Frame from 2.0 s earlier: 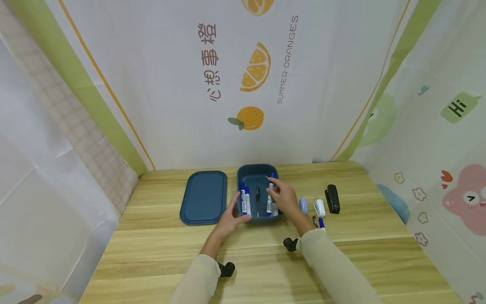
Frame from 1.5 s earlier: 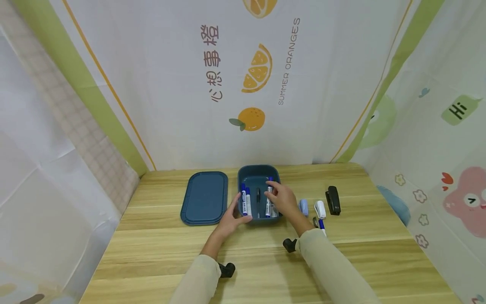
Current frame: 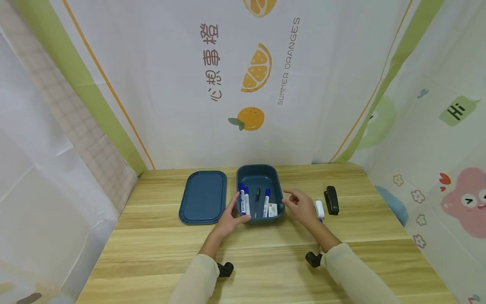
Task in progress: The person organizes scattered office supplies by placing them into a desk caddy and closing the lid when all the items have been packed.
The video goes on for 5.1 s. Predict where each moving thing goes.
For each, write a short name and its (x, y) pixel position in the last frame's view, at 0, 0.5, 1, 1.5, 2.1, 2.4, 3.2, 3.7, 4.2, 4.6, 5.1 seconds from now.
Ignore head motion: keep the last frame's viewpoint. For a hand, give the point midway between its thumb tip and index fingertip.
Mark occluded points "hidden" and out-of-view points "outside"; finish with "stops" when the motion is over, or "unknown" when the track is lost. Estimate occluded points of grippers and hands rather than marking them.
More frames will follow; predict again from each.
white marker with blue cap: (326, 238) (326, 238) (326, 238) (326, 238) (330, 244) (328, 245) (324, 243) (325, 243) (322, 243) (322, 241) (313, 227)
right hand: (280, 196) (286, 202) (295, 212) (306, 219) (312, 224) (313, 227) (312, 229) (315, 227) (312, 229) (312, 225) (304, 215)

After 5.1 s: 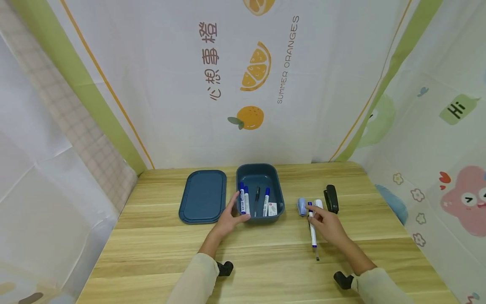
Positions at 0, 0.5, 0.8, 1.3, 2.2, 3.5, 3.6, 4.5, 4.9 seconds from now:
white marker with blue cap: (312, 225) (300, 215) (292, 211) (281, 201) (268, 196) (266, 203) stops
right hand: (304, 214) (292, 204) (285, 202) (274, 194) (262, 187) (266, 191) (267, 192) (281, 203) (287, 211)

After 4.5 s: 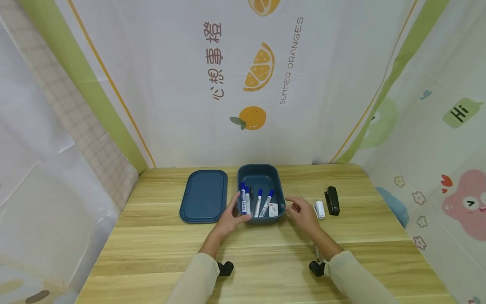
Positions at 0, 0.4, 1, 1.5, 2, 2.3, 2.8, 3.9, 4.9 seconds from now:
thin clear and black pen: (316, 247) (316, 247) (316, 247) (316, 247) (317, 239) (317, 240) (317, 240) (308, 225) (284, 207)
right hand: (282, 204) (288, 212) (298, 220) (306, 224) (306, 229) (306, 230) (307, 229) (301, 213) (278, 196)

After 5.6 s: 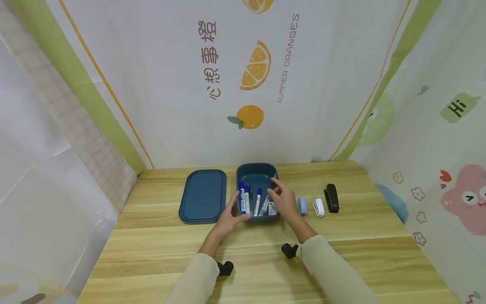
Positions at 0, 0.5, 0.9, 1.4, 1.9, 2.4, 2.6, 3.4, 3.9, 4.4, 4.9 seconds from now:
right hand: (266, 184) (263, 184) (264, 185) (269, 187) (276, 188) (287, 193) (290, 196) (294, 200) (294, 204) stops

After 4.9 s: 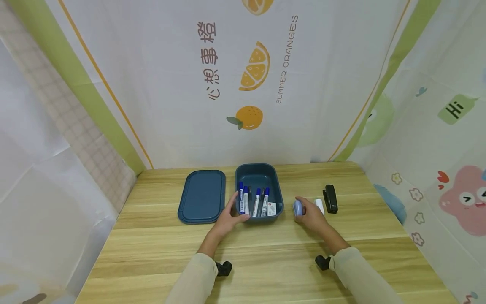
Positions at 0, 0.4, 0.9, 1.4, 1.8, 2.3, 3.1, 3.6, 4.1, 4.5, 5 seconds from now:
light blue mini stapler: (298, 208) (296, 205) (294, 196) (287, 190) (279, 190) (275, 191) (273, 194) (269, 194) stops
right hand: (293, 208) (291, 205) (288, 197) (281, 191) (272, 190) (269, 189) (267, 192) (268, 193) (268, 195) (266, 200) (266, 199)

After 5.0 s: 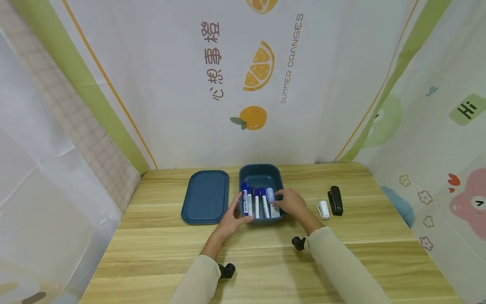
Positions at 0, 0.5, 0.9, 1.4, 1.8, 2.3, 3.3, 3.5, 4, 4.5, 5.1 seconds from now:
white mini stapler: (323, 209) (323, 209) (323, 209) (323, 209) (323, 209) (325, 210) (316, 216) (314, 214) (305, 204) (296, 194) (283, 195)
right hand: (270, 200) (274, 197) (284, 198) (298, 201) (309, 204) (316, 207) (309, 215) (307, 214) (300, 205) (289, 194) (276, 194)

